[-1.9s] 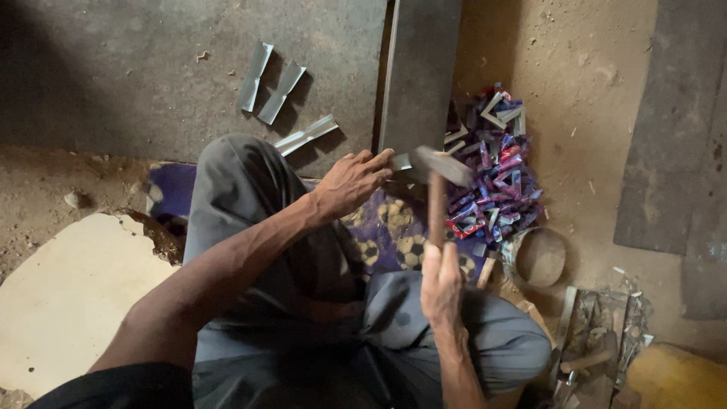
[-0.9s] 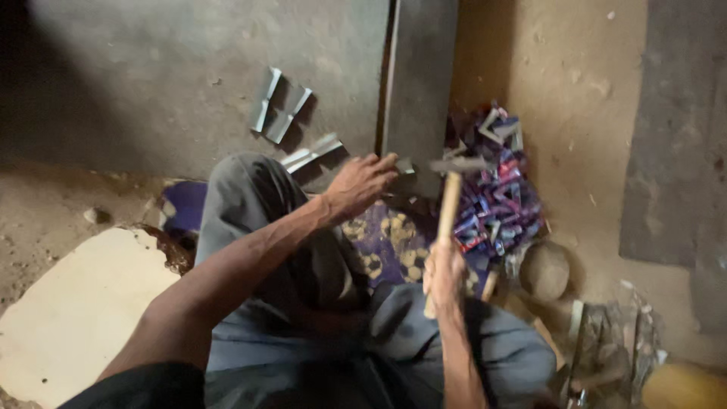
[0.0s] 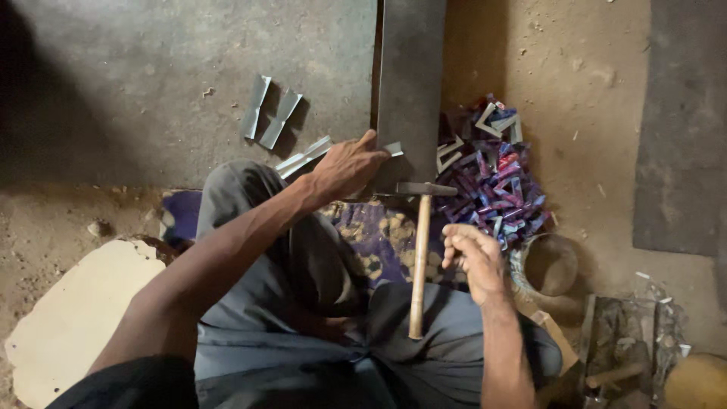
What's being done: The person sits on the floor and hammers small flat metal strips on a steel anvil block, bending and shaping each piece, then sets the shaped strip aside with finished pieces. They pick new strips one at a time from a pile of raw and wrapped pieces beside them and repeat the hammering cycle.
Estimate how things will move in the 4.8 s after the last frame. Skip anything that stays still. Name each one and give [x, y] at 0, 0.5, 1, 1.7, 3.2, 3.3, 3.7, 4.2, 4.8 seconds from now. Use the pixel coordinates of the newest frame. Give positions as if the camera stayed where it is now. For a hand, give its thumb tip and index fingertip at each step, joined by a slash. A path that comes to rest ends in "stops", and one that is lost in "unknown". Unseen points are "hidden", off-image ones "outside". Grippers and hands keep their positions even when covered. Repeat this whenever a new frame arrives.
heavy hammer with thick steel head: [421, 248] [421, 248] [421, 248] [421, 248] [421, 248] [422, 245] [458, 225] [444, 192] [427, 187]
metal strip with purple printed side: [389, 151] [388, 158] [388, 153] [368, 140] [396, 149] [396, 150] [398, 144] [400, 151] [401, 150]
left hand: [376, 170]/[387, 157] [371, 182]/[388, 163] [374, 179]/[388, 156] [355, 150]/[364, 150] [377, 170]/[390, 156] [379, 169]/[393, 153] [384, 159]/[394, 151] [373, 175]/[396, 151] [377, 177]/[395, 155]
right hand: [454, 237]/[445, 232] [443, 193]/[440, 188] [440, 178]/[437, 165] [427, 160]/[418, 145] [431, 230]/[451, 213] [407, 272]/[429, 251] [444, 271]/[450, 249] [443, 245]/[456, 216] [435, 241]/[447, 212]

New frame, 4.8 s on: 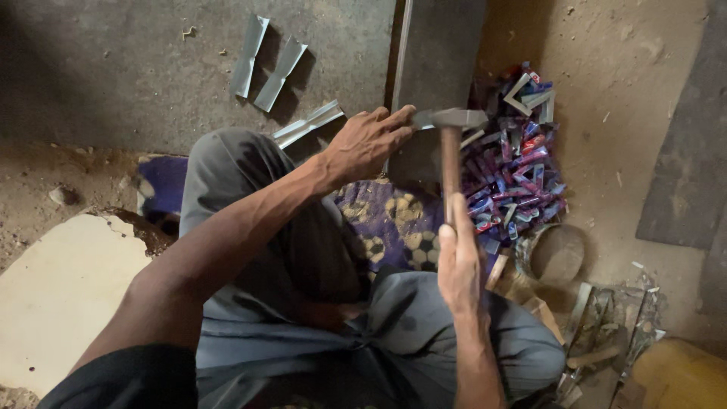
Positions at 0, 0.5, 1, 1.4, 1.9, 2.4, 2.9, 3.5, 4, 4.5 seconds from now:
heavy hammer with thick steel head: [452, 176] [457, 174] [608, 250] [473, 201] [441, 200] [454, 206] [454, 206] [502, 226] [602, 376] hidden
metal strip with purple printed side: [418, 120] [415, 120] [416, 121] [418, 118] [339, 192] [313, 212] [325, 218] [336, 209] [347, 216] [355, 230]
left hand: [388, 150]/[411, 126] [389, 149]/[410, 127] [386, 149]/[408, 129] [390, 142]/[410, 120] [330, 175]/[358, 166] [305, 218]/[325, 211] [319, 228]/[330, 213] [320, 224]/[319, 233] [325, 234]/[323, 239] [328, 251]/[336, 238]
right hand: [450, 232]/[467, 201] [454, 229]/[468, 199] [511, 253]/[500, 247] [468, 228]/[447, 238] [441, 196]/[453, 184] [400, 152]/[399, 150] [572, 239]/[592, 233] [466, 223]/[492, 197] [546, 346]/[571, 337] [474, 300]/[488, 280]

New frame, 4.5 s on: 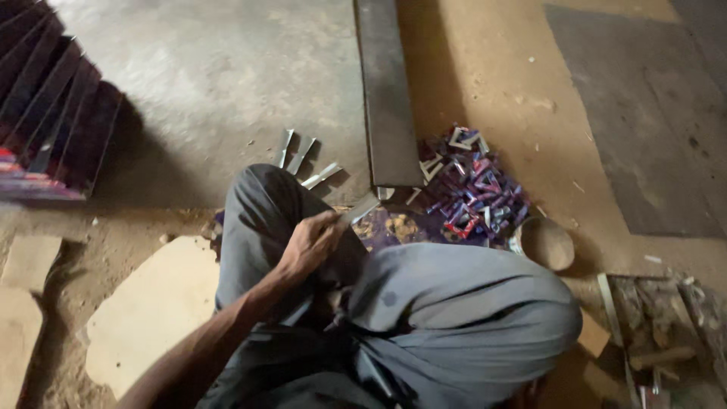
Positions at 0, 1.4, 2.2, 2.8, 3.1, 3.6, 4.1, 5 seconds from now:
small hammer with slim head: hidden [417, 159] [422, 164] [417, 173] [417, 172] [414, 171] [426, 164] [414, 190]
metal strip with purple printed side: [357, 211] [382, 156] [384, 159] [385, 159] [385, 160] [386, 161] [383, 164] [381, 156]
left hand: [340, 226]/[346, 225] [375, 170]/[375, 163] [377, 174]/[375, 165] [377, 172]/[376, 165] [378, 174]/[376, 166] [378, 176]/[377, 172] [379, 169]/[381, 181] [374, 165]/[376, 176]
right hand: [493, 306]/[503, 291] [422, 203]/[433, 181] [423, 206]/[435, 186] [418, 221]/[430, 201] [419, 219]/[431, 199] [418, 213]/[430, 194] [424, 209]/[438, 190] [420, 221]/[428, 207]

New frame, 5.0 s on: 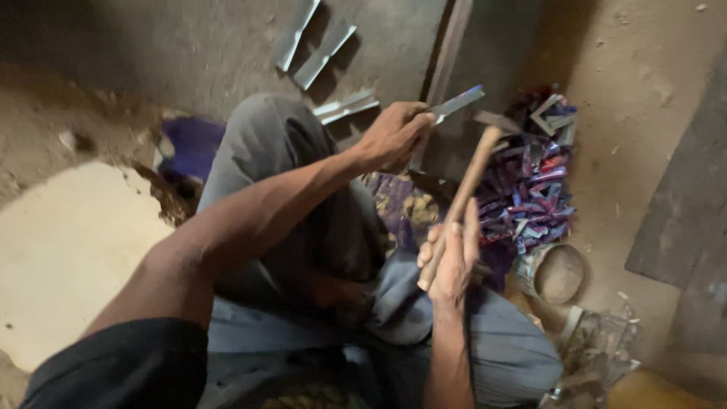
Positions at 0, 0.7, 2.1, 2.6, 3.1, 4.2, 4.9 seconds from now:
small hammer with slim head: [469, 187] [472, 201] [459, 191] [522, 202] [505, 199] [495, 202] [504, 192]
metal strip with purple printed side: [448, 108] [421, 287] [456, 150] [459, 127] [461, 130] [450, 123] [448, 122]
left hand: [430, 119]/[425, 133] [382, 282]/[411, 261] [449, 150]/[443, 166] [450, 127]/[433, 143] [447, 131]/[442, 141] [437, 136]/[437, 129] [433, 123]/[429, 122]
right hand: [456, 230]/[470, 205] [407, 291]/[417, 268] [449, 218]/[470, 196] [485, 266]/[519, 240] [481, 265]/[507, 237] [462, 265]/[485, 243] [472, 259]/[496, 235]

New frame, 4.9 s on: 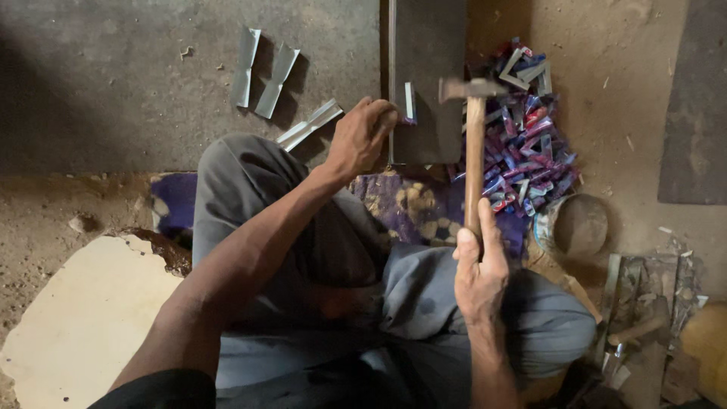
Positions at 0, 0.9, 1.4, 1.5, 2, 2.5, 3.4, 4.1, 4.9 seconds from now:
small hammer with slim head: [474, 159] [478, 143] [457, 169] [468, 171] [455, 178] [478, 180] [454, 139] [443, 166] [435, 142]
metal strip with purple printed side: [409, 108] [411, 108] [411, 107] [411, 107] [411, 106] [413, 102] [413, 104] [434, 153] hidden
silver notched metal strip: [310, 125] [310, 125] [310, 125] [310, 125] [310, 125] [310, 125] [310, 125] [310, 125] [325, 108]
left hand: [393, 113]/[392, 114] [404, 120]/[400, 120] [402, 121]/[399, 121] [402, 121]/[399, 121] [401, 125]/[399, 122] [399, 93]/[382, 113] [399, 98]/[380, 122] [416, 175]/[404, 149] [317, 117]/[311, 114]
right hand: [466, 233]/[485, 203] [476, 215]/[491, 183] [461, 234]/[473, 206] [465, 241]/[478, 211] [455, 239]/[468, 209] [467, 247]/[485, 221] [451, 209]/[466, 182] [457, 201]/[481, 173] [427, 199]/[452, 170]

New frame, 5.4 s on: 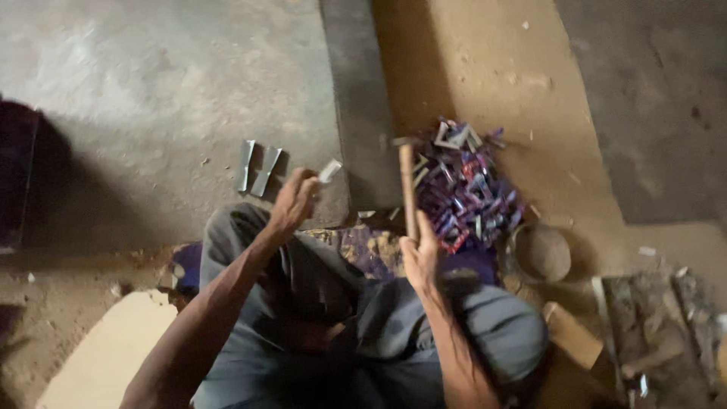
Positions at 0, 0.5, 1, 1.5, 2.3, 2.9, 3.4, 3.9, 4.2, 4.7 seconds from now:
small hammer with slim head: [409, 191] [402, 199] [399, 187] [385, 203] [396, 197] [401, 197] [385, 204] [388, 212] stops
silver notched metal strip: [325, 175] [354, 175] [355, 173] [352, 177] [353, 176] [351, 174] [349, 178] [352, 224] [366, 271] [377, 285]
left hand: [319, 182]/[317, 175] [348, 182]/[341, 182] [348, 192]/[344, 190] [349, 191]/[344, 190] [348, 198]/[341, 194] [350, 183]/[351, 199] [350, 182]/[352, 198] [344, 233]/[335, 225] [354, 284]/[350, 263] [366, 305]/[375, 270]
right hand: [406, 235]/[421, 208] [405, 248]/[417, 220] [403, 235]/[412, 207] [398, 253]/[406, 225] [404, 245]/[411, 219] [406, 250]/[416, 226] [396, 255]/[402, 229] [393, 243]/[406, 215] [363, 284]/[364, 267] [374, 299]/[373, 279]

